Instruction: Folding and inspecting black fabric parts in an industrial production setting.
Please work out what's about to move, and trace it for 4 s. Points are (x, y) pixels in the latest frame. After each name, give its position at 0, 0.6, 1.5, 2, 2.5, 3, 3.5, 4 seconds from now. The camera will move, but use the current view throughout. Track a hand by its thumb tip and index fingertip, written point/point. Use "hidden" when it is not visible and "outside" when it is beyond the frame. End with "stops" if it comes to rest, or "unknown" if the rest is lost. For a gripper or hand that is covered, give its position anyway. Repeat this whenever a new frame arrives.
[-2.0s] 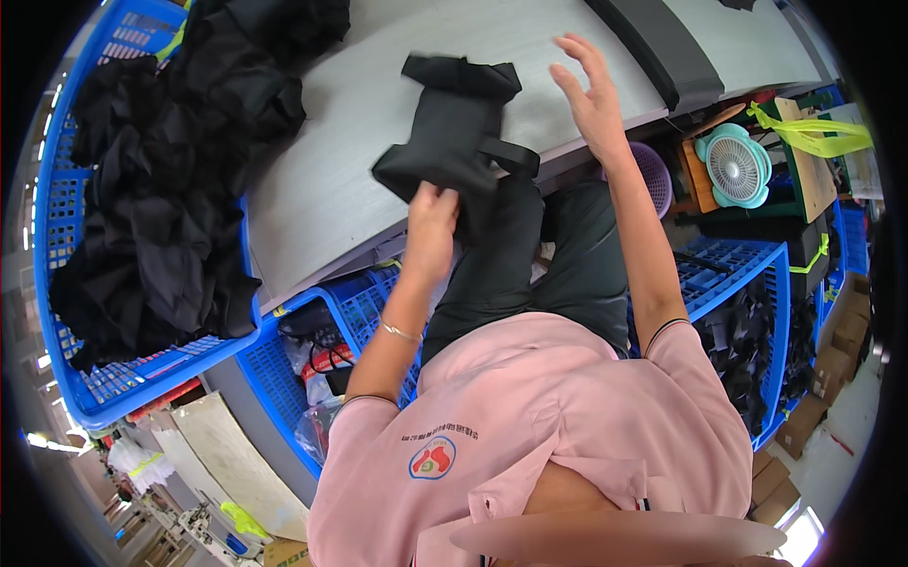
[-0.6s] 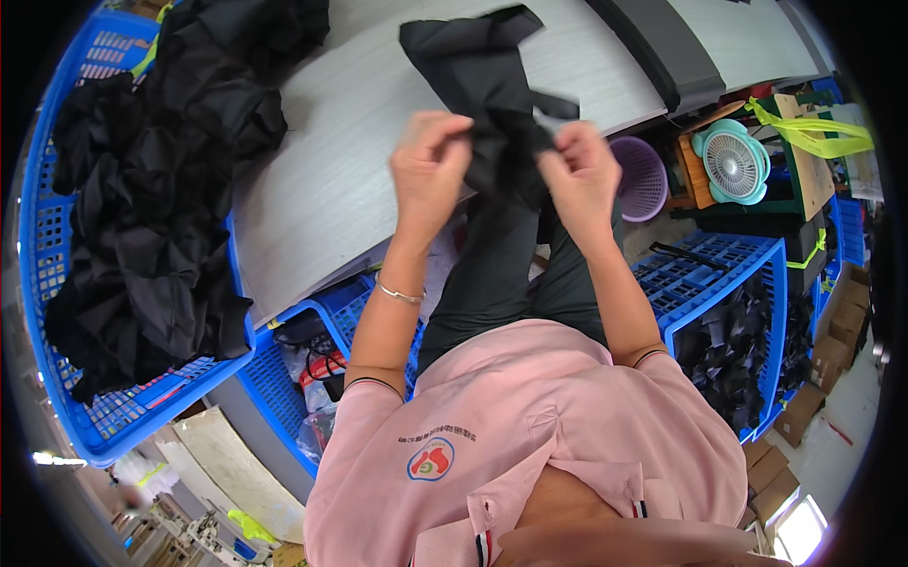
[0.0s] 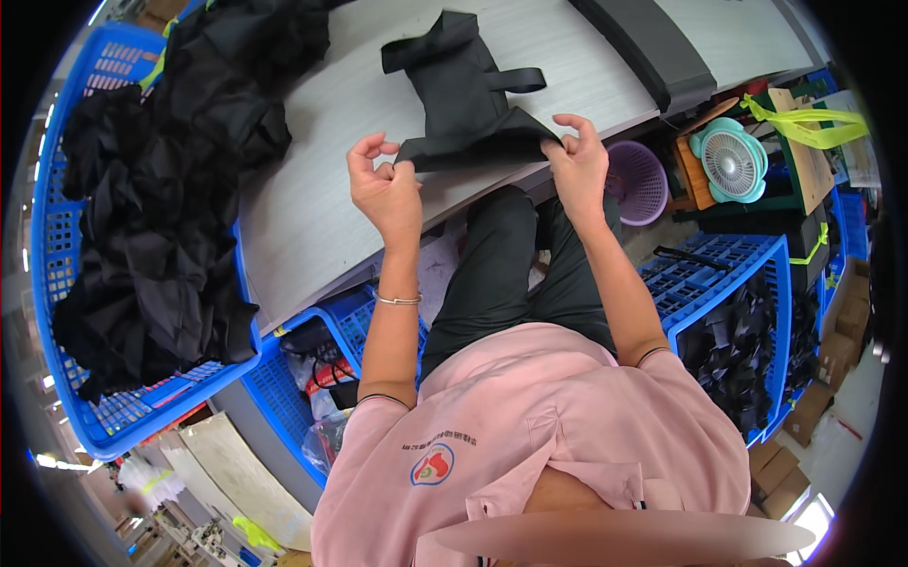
black fabric sleeve with strap loop: (463, 99) (474, 94) (474, 94) (474, 94) (474, 94) (489, 98) (565, 140) (593, 163)
stiff black insert panel: (650, 45) (651, 37) (625, 266) (610, 251) (571, 225) (539, 204) hidden hidden
left hand: (417, 153)/(390, 137) (447, 191)/(411, 168) (567, 237)/(616, 231) (599, 246)/(596, 214) (514, 220)/(492, 190) (499, 193)/(516, 159) (527, 259)/(514, 201) (546, 239)/(566, 204)
right hand: (540, 143)/(551, 124) (654, 69)/(662, 62) (595, 320)/(588, 313) (619, 312)/(640, 295) (586, 289)/(599, 248) (543, 226)/(548, 184) (577, 183)/(577, 164) (605, 191)/(597, 173)

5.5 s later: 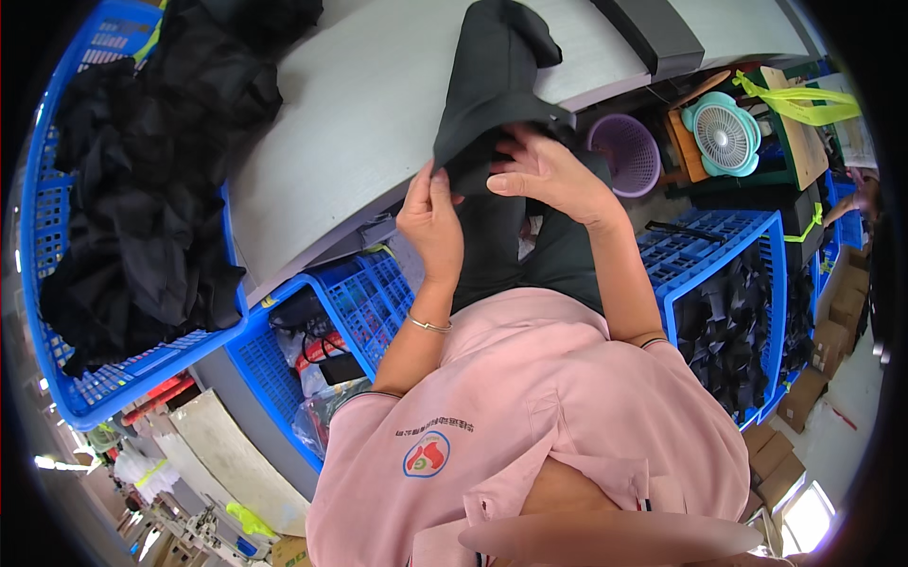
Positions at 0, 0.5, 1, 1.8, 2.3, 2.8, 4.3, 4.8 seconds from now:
black fabric sleeve with strap loop: (494, 88) (520, 71) (520, 83) (510, 190) (560, 247) (527, 176) (533, 208) (481, 110)
left hand: (442, 175)/(445, 161) (484, 161)/(491, 155) (502, 174)/(478, 160) (475, 180)/(483, 166) (530, 241)/(524, 211) (506, 176)/(497, 156) (520, 207)/(505, 189) (470, 122)/(432, 105)
right hand: (492, 167)/(491, 134) (489, 161)/(487, 146) (492, 162)/(497, 151) (588, 220)/(587, 210) (592, 245)/(590, 225) (616, 184)/(595, 174) (576, 213)/(573, 212) (530, 134)/(533, 139)

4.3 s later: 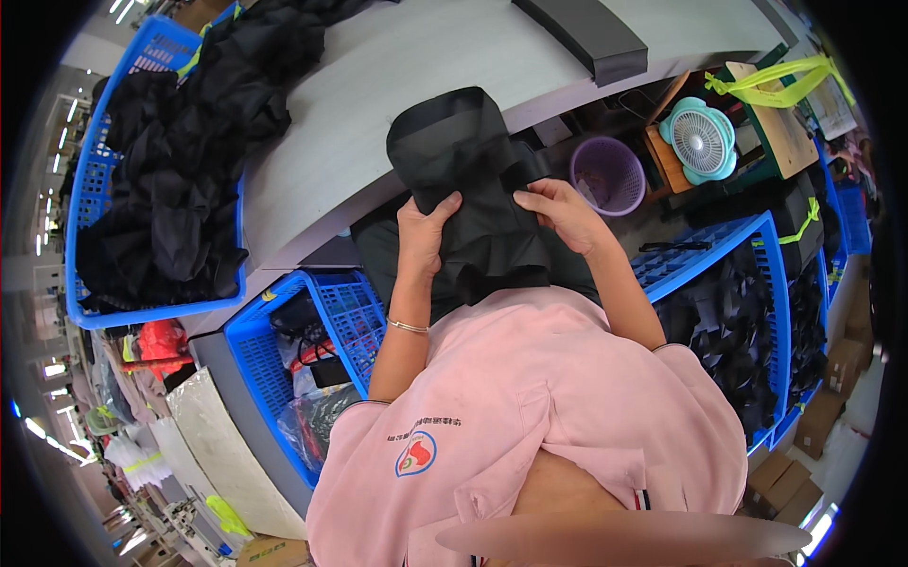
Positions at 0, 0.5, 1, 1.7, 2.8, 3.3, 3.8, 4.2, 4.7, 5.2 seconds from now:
black fabric sleeve with strap loop: (471, 191) (440, 125) (462, 133) (587, 165) hidden hidden hidden hidden hidden hidden
black fabric sleeve: hidden hidden hidden hidden hidden (272, 262) (289, 280) (290, 310) (378, 208) (414, 164)
left hand: (464, 194)/(456, 183) (432, 133)/(405, 123) (483, 146)/(480, 105) (432, 125)/(439, 121) (402, 124)/(407, 121) (344, 151)/(341, 143) (318, 288)/(286, 271) (314, 309)/(295, 319) (417, 227)/(411, 215) (494, 217)/(497, 204)
right hand: (515, 198)/(517, 200) (483, 141)/(490, 147) (513, 153)/(510, 133) (632, 210)/(631, 201) (630, 235)/(644, 215) (567, 220)/(562, 205) (550, 220)/(544, 207) (518, 228)/(512, 218) (435, 230)/(422, 222) (486, 227)/(484, 219)

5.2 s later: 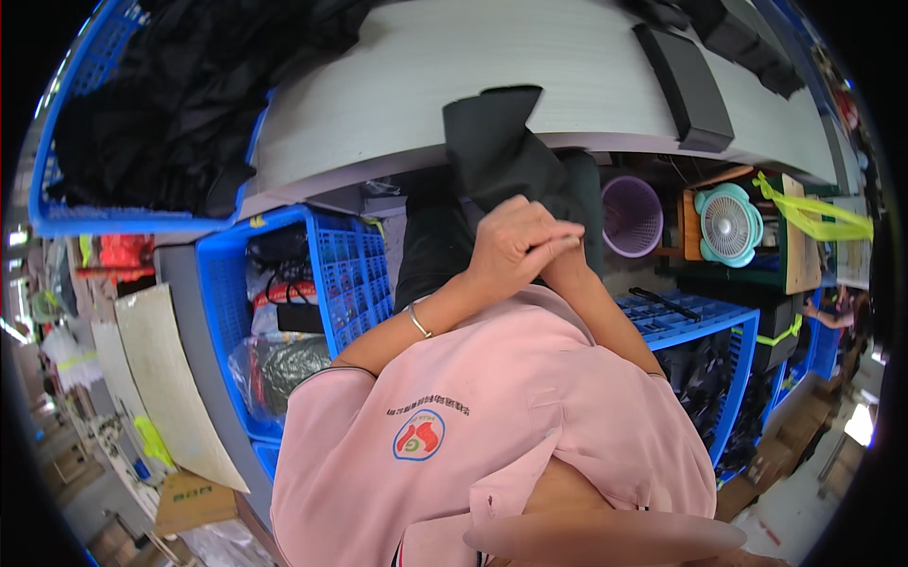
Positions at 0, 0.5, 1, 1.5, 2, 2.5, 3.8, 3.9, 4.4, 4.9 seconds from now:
black fabric sleeve: (504, 153) (584, 186) (608, 192) (536, 162) (556, 186) (545, 210) (567, 225) (556, 253) (526, 213) (520, 217)
left hand: (563, 241)/(572, 230) (592, 307)/(603, 299) (570, 224)/(578, 216) (501, 88)/(515, 98) (541, 128)/(543, 132) (518, 148)/(524, 155) (547, 246)/(549, 221) (541, 248)/(552, 235) (515, 294)/(530, 263) (525, 154)/(559, 137)
right hand: (528, 235)/(530, 227) (565, 180)/(571, 176) (579, 131)/(584, 129) (512, 238)/(521, 191) (573, 208)/(613, 179) (569, 205)/(559, 196) (598, 183)/(591, 178) (549, 195)/(543, 193) (516, 220)/(498, 228) (487, 286)/(483, 283)

